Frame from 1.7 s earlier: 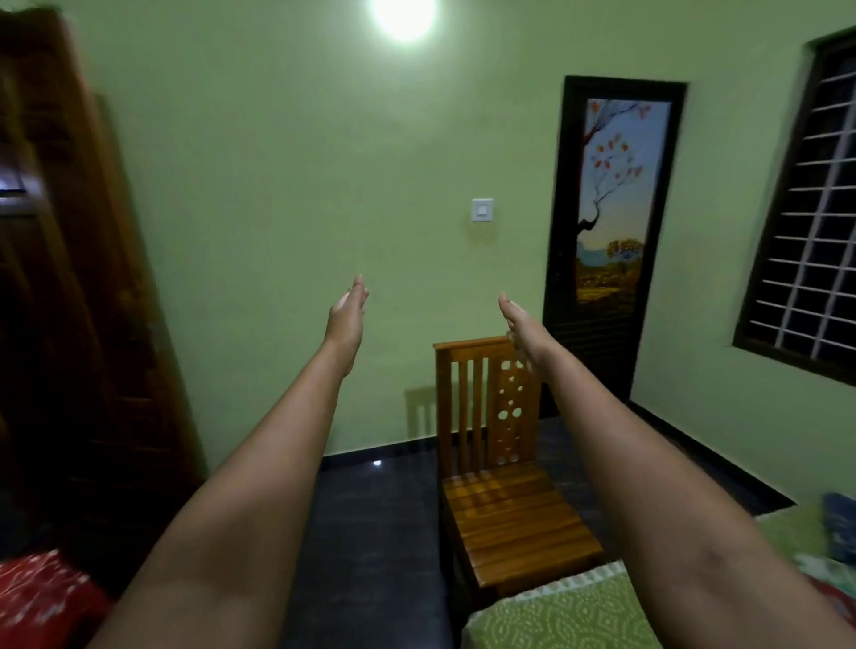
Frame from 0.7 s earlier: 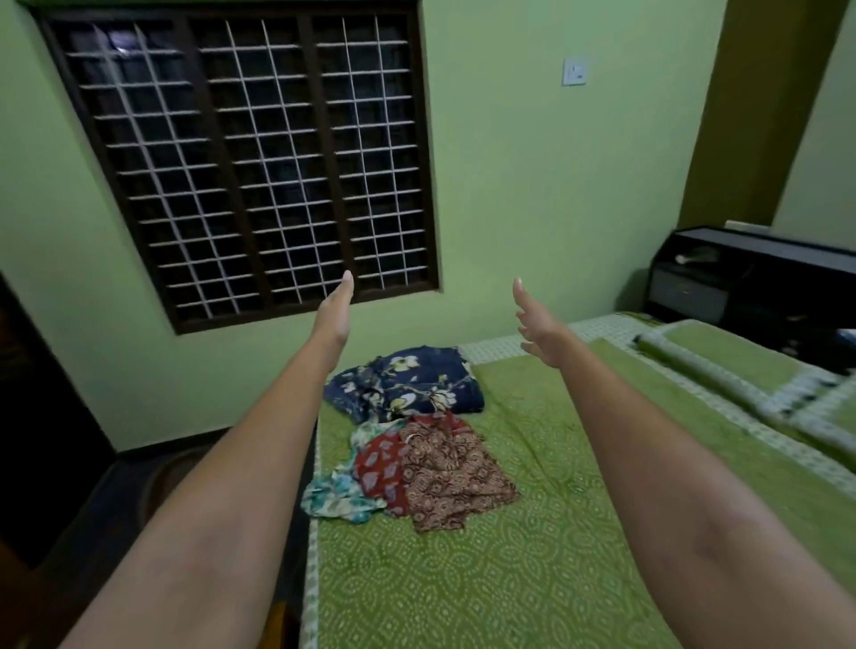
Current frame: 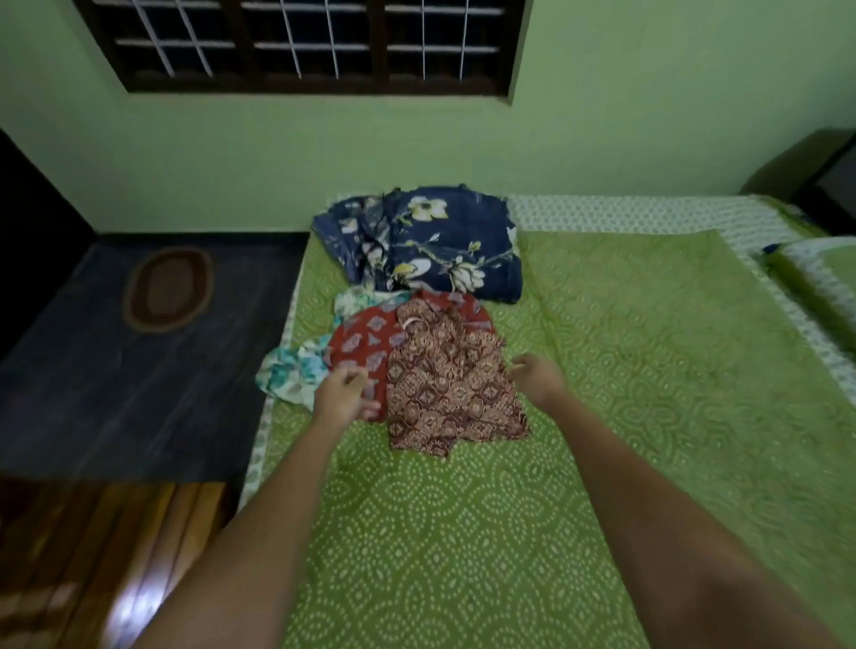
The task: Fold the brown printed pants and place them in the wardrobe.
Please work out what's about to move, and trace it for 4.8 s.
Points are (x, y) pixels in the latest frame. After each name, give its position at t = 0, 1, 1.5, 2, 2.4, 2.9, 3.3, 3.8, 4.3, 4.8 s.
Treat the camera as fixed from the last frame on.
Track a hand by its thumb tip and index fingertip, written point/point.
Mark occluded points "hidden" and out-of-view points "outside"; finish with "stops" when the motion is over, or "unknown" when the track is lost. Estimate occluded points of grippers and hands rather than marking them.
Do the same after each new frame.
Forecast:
brown printed pants: (448, 381) (425, 401) (431, 348) (425, 393) (363, 460) (403, 412) (403, 385) (387, 446) (389, 401) (406, 443)
left hand: (362, 379)/(364, 378) (389, 456)/(386, 460) (302, 198)/(321, 247) (201, 337)/(184, 328) (346, 338)/(335, 293) (276, 159)/(238, 71) (295, 336)/(364, 352) (165, 290)/(175, 348) (112, 259)/(121, 322) (181, 331)/(180, 344)
right hand: (507, 371)/(513, 366) (470, 420)/(471, 420) (532, 214)/(509, 221) (806, 81)/(751, 116) (371, 343)/(366, 316) (432, 212)/(362, 256) (449, 207)/(395, 230) (597, 327)/(572, 357) (599, 254)/(596, 289) (589, 280)/(592, 296)

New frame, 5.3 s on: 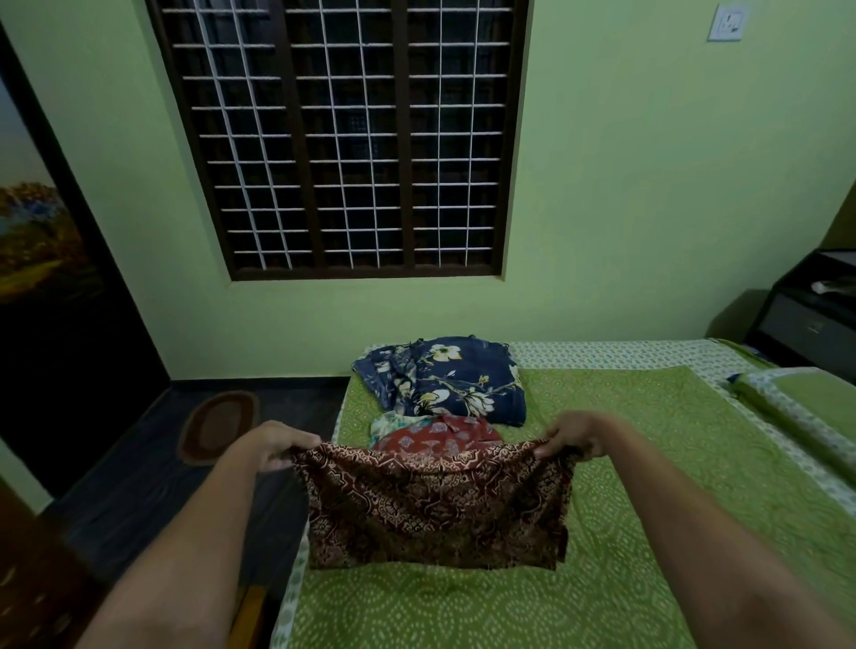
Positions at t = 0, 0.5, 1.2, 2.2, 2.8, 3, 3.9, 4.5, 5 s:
brown printed pants: (436, 506) (436, 500) (445, 494) (567, 336) (701, 436) outside outside hidden hidden
left hand: (323, 451)/(318, 449) (313, 434)/(315, 435) (325, 440)/(319, 439) (544, 146)/(536, 144) (835, 274)/(811, 273) outside outside unknown
right hand: (534, 458)/(535, 458) (551, 422)/(540, 426) (545, 432)/(556, 436) unknown

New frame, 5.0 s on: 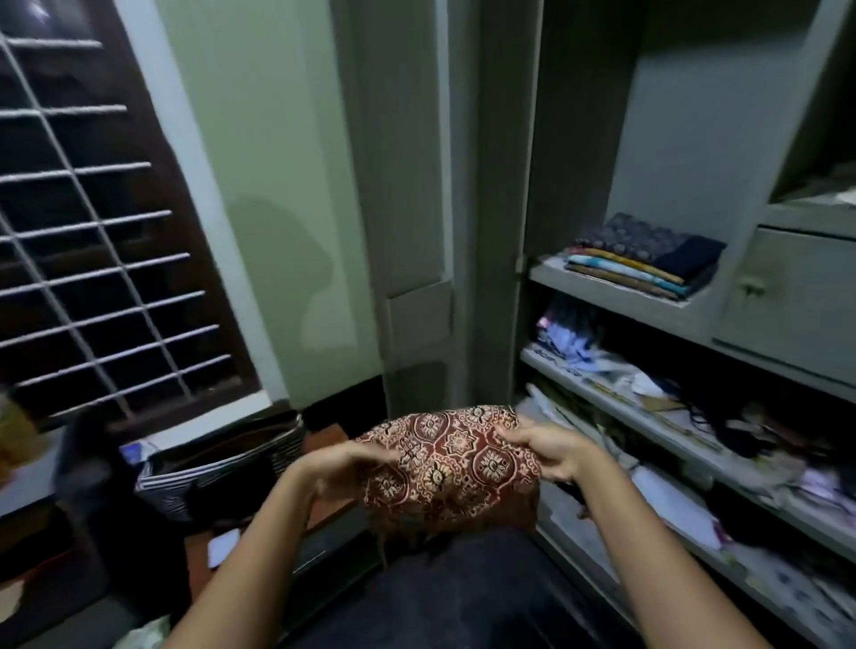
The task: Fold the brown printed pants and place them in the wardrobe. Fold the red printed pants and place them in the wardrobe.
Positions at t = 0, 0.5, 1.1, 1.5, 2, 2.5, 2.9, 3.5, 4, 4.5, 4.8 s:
brown printed pants: (448, 468) (512, 396) (566, 293) (616, 213) (641, 237) (614, 223) (614, 223) (614, 223) hidden hidden hidden
left hand: (400, 458)/(412, 461) (487, 354)/(489, 351) (543, 275)/(545, 274) (591, 185)/(586, 192) (612, 219)/(605, 224) (598, 179)/(612, 193) (620, 194)/(640, 213) (778, 369)/(822, 441) unknown
right hand: (489, 433)/(485, 426) (572, 371)/(562, 370) (627, 292)/(638, 290) (703, 205)/(715, 197) (708, 240)/(724, 247) (675, 201)/(685, 219) (683, 233)/(710, 256) (854, 539)/outside unknown

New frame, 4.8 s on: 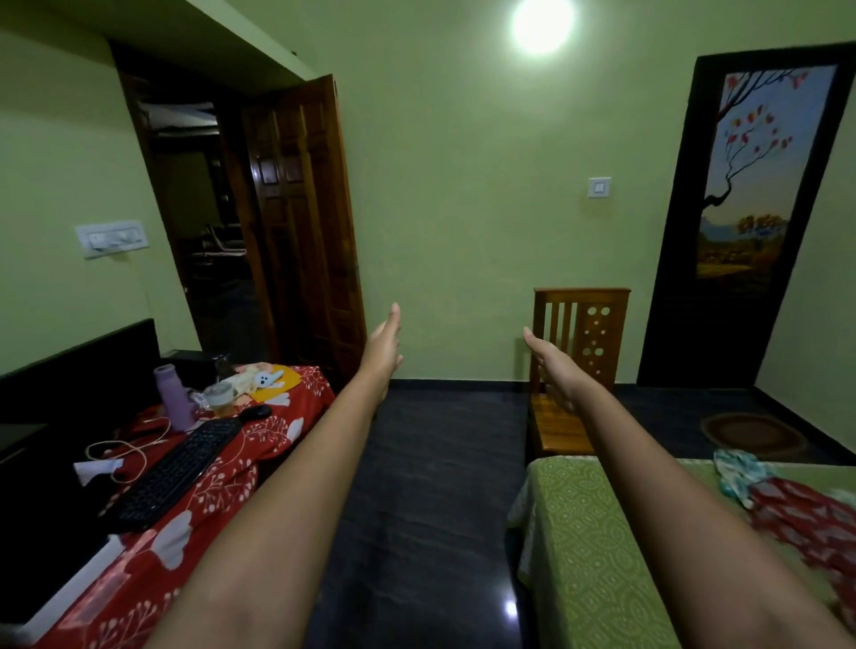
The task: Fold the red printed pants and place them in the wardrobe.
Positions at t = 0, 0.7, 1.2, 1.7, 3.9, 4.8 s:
red printed pants: (809, 529) (809, 529) (809, 529) (809, 529) (759, 500) (737, 384)
left hand: (395, 304)/(394, 314) (442, 240)/(440, 248) (541, 221)/(546, 229) (662, 244)/(680, 259) (715, 429)/(710, 432) (723, 315)/(723, 347)
right hand: (521, 325)/(525, 335) (503, 247)/(512, 257) (606, 242)/(625, 251) (722, 288)/(761, 311) (740, 483)/(780, 486) (785, 278)/(769, 284)

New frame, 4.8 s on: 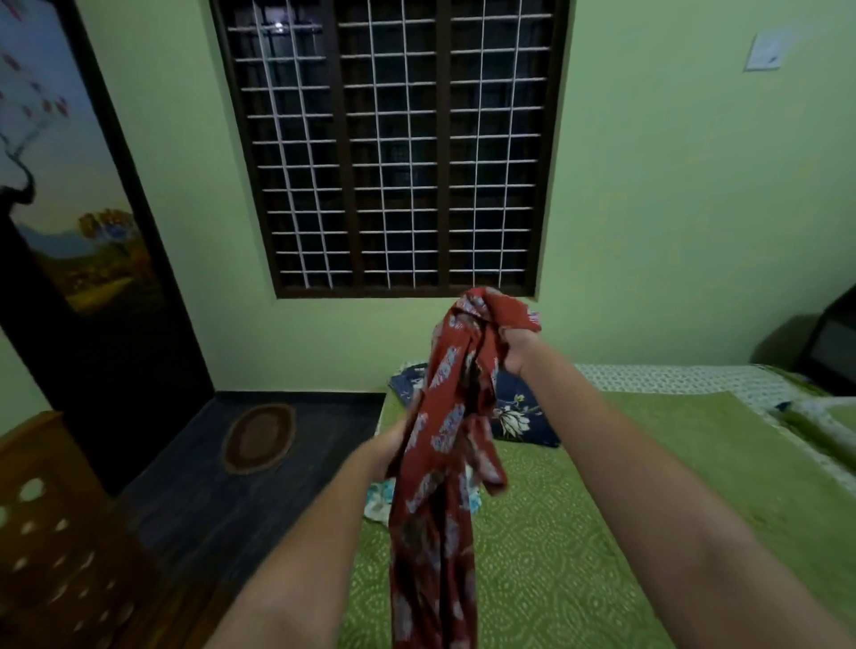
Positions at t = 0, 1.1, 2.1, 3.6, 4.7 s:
red printed pants: (448, 448) (475, 496) (475, 488) (466, 459) (466, 456)
left hand: (425, 385)/(451, 426) (449, 408)/(447, 402) (444, 385)/(464, 408) (395, 343)/(395, 361) (350, 339)/(352, 367)
right hand: (478, 298)/(463, 313) (467, 392)/(454, 432) (477, 386)/(452, 407) (555, 413)/(537, 403) (576, 346)/(576, 364)

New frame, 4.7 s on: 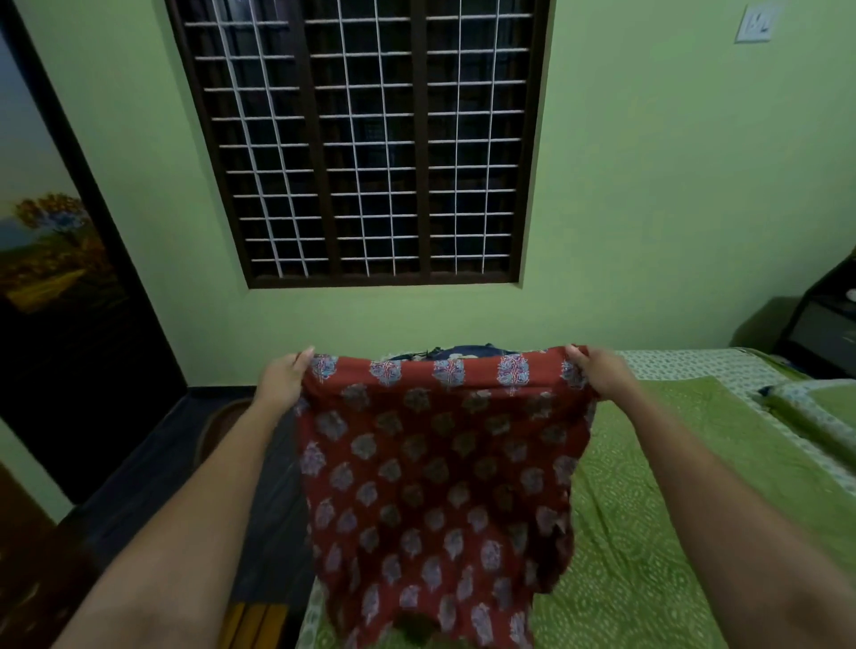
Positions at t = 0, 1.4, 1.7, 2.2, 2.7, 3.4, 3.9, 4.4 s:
red printed pants: (444, 482) (448, 459) (446, 401) (487, 389) (494, 406) (441, 413) (451, 492) (497, 531)
left hand: (311, 347)/(316, 378) (314, 337)/(307, 339) (279, 275)/(282, 279) (504, 209)/(511, 206) (479, 223)/(487, 223) (390, 282)/(395, 288) (476, 319)/(477, 326) (462, 361)/(463, 370)
right hand: (564, 348)/(564, 366) (594, 337)/(606, 343) (639, 270)/(635, 274) (505, 203)/(504, 205) (508, 248)/(509, 224) (521, 331)/(552, 358) (469, 389)/(493, 387) (557, 484)/(602, 473)

